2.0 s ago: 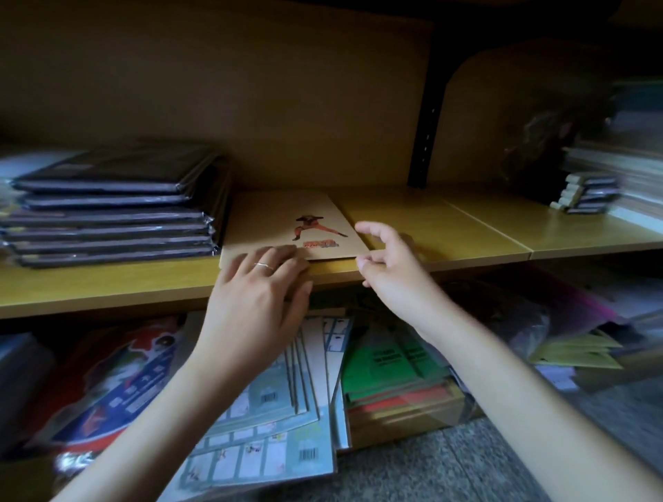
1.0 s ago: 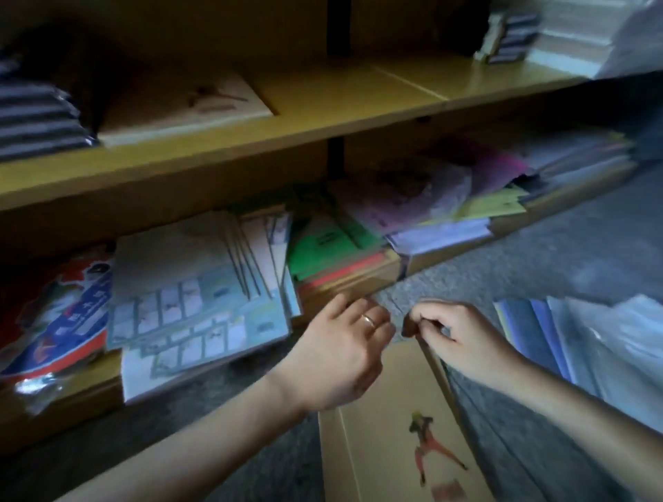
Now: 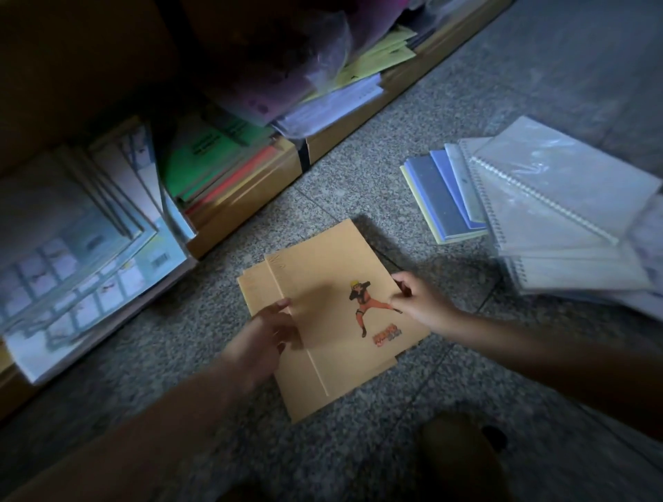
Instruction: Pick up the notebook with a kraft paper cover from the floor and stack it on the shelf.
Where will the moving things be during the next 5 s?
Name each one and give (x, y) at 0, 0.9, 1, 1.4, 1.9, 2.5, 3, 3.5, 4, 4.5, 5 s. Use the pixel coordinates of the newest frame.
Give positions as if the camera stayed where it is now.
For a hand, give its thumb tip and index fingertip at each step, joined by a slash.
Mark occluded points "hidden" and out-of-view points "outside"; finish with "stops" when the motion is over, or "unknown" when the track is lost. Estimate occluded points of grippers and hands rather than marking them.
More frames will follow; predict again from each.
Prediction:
kraft notebook with orange Naruto figure: (342, 305) (249, 5) outside outside outside outside stops
kraft notebook with pink-haired girl figure: hidden (293, 321) (293, 321) (293, 321) (293, 321) (293, 321) (293, 321) (306, 325) (306, 326) (316, 326) (261, 188)
left hand: (298, 322)/(305, 300) (200, 140)/(178, 73) (103, 77)/outside outside outside outside (284, 285)/(285, 267) (306, 354)/(276, 312) (271, 333)/(260, 299) (322, 371)/(324, 350) (258, 255)/(252, 224)
right hand: (388, 298)/(382, 279) (368, 110)/(377, 62) (313, 57)/(312, 5) outside outside outside (325, 224)/(303, 234) (365, 315)/(354, 298) (352, 341)/(344, 297) (353, 353)/(348, 297) (346, 248)/(348, 231)

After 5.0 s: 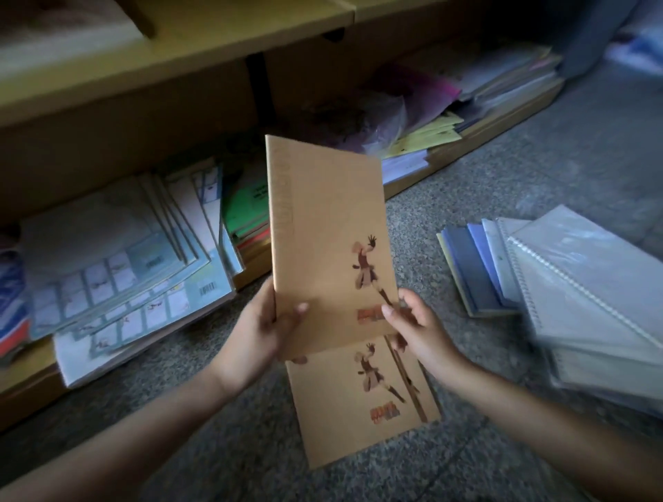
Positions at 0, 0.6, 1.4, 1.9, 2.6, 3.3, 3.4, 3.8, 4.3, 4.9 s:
kraft notebook with pink-haired girl figure: (331, 248) outside outside outside outside stops
kraft notebook with pink-haired girl figure: (350, 388) (350, 388) (350, 388) (350, 388) (350, 388) (350, 388) (346, 375) (358, 373) (369, 332) outside
left hand: (307, 302)/(306, 272) outside outside (66, 106)/(36, 84) (91, 96)/(81, 76) (310, 375)/(288, 347) (316, 387)/(286, 361) (319, 380)/(299, 354) (331, 358)/(332, 300) (181, 133)/(104, 26)
right hand: (382, 306)/(386, 290) (288, 79)/(272, 34) outside/(86, 4) (100, 36)/outside (156, 62)/(109, 60) (396, 359)/(393, 352) (400, 378)/(396, 367) (398, 383)/(397, 354) (389, 352)/(399, 339) (339, 192)/(329, 170)

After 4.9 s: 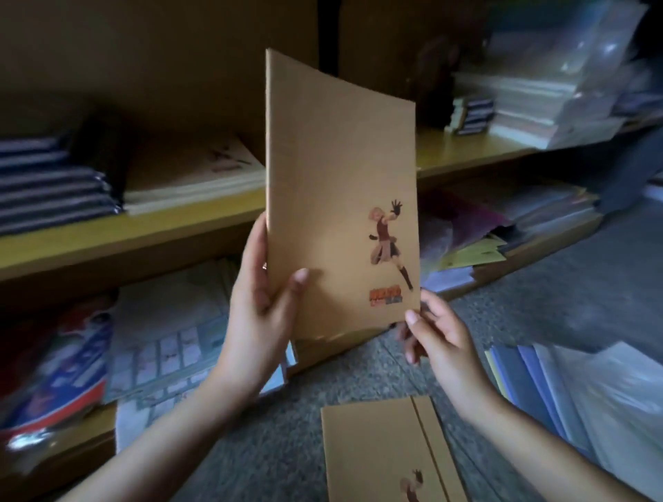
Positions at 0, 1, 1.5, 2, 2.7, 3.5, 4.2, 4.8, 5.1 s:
kraft notebook with pink-haired girl figure: (344, 205) (200, 168) (187, 156) (191, 155) hidden hidden (172, 161) (172, 161) hidden
kraft notebook with pink-haired girl figure: (378, 461) (378, 461) (378, 461) (378, 461) (378, 461) (409, 491) (389, 275) (248, 155) (190, 165)
left hand: (305, 268)/(279, 204) (206, 215)/(214, 203) (162, 177)/(171, 167) (178, 185)/(178, 170) (338, 467)/(349, 458) outside/(361, 461) (354, 295)/(332, 254) (237, 208)/(192, 147) (182, 228)/(167, 192)
right hand: (405, 313)/(399, 294) (279, 179)/(285, 170) (258, 213)/(243, 165) (261, 247)/(236, 190) (458, 486)/(446, 478) outside/(444, 492) (432, 347)/(434, 324) (329, 201)/(319, 181) (272, 178)/(271, 176)

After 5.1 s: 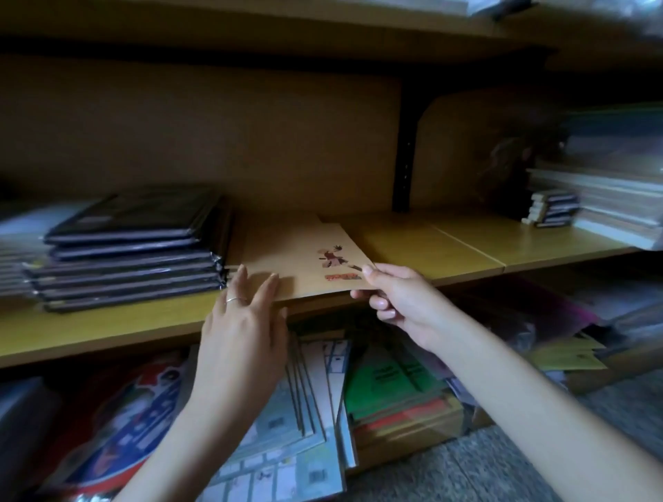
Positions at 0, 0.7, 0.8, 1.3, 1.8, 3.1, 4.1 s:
kraft notebook with pink-haired girl figure: (295, 259) (281, 239) (279, 238) (276, 235) (273, 254) stops
kraft notebook with dark ninja figure: outside outside outside outside outside outside (378, 280)
left hand: (277, 313)/(268, 277) (312, 291)/(286, 256) (317, 290)/(284, 254) (332, 290)/(287, 245) (441, 490)/(451, 484) outside (328, 288)/(291, 243)
right hand: (360, 270)/(355, 265) (350, 254)/(345, 234) (350, 256)/(339, 241) (335, 276)/(317, 244) (478, 465)/(459, 468) outside (442, 318)/(433, 302)

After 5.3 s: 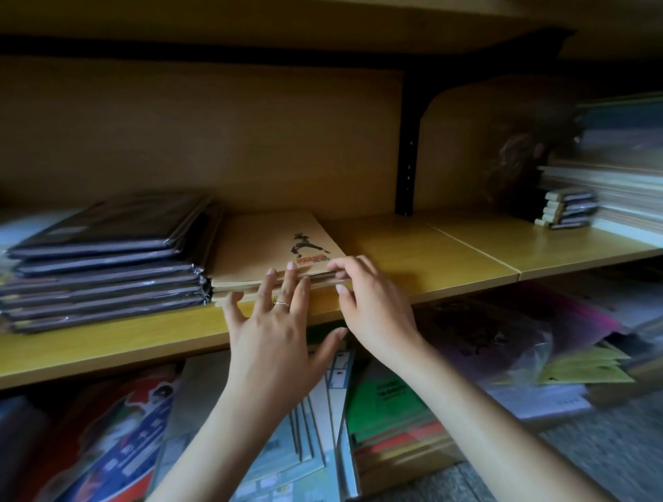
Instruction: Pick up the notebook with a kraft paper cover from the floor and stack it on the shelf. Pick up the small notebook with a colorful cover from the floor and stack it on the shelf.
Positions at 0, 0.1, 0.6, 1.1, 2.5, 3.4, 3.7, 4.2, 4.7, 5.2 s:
small white illustrated YOU notebook: hidden hidden hidden hidden outside outside outside outside outside (382, 307)
left hand: (342, 327)/(300, 293) (341, 322)/(301, 290) (345, 325)/(319, 267) (338, 308)/(288, 264) outside outside outside outside outside (338, 327)/(318, 263)
right hand: (337, 282)/(324, 260) (339, 285)/(320, 262) (339, 298)/(314, 257) (371, 340)/(340, 322) outside outside outside outside outside (442, 417)/(432, 398)

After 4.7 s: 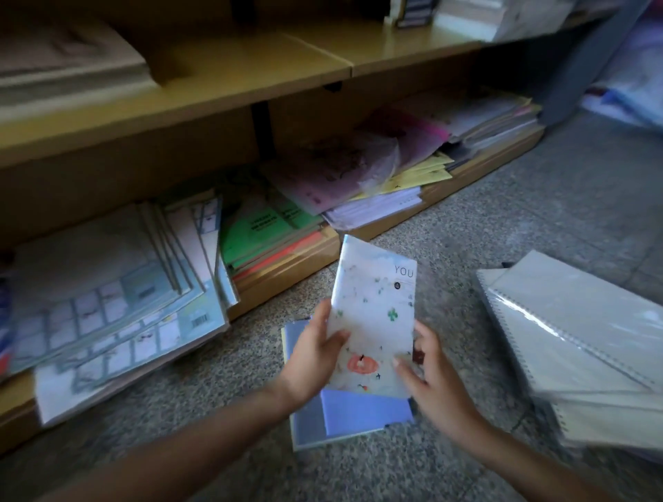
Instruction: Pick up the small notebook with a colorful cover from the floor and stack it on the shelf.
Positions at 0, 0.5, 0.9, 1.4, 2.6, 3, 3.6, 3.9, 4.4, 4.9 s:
small white illustrated YOU notebook: (373, 316) (181, 96) (66, 69) (6, 52) outside stops
small periwinkle notebook: (363, 409) (363, 409) (363, 409) (363, 409) (363, 409) (363, 409) (363, 370) (362, 363) (349, 290) (115, 14)
left hand: (344, 329)/(351, 311) (86, 98)/outside (16, 98)/outside (91, 139)/(67, 99) (130, 147)/(139, 130) (280, 359)/(291, 343) (320, 389)/(324, 384) (345, 388)/(324, 367) (323, 327)/(317, 307) (126, 94)/(108, 56)
right hand: (389, 360)/(404, 324) (250, 191)/(237, 175) (135, 67)/(114, 65) (107, 83)/(58, 10) (178, 144)/(134, 107) (376, 339)/(368, 331) (390, 377)/(391, 380) (395, 361)/(398, 346) (403, 306)/(409, 288) (278, 138)/(264, 125)

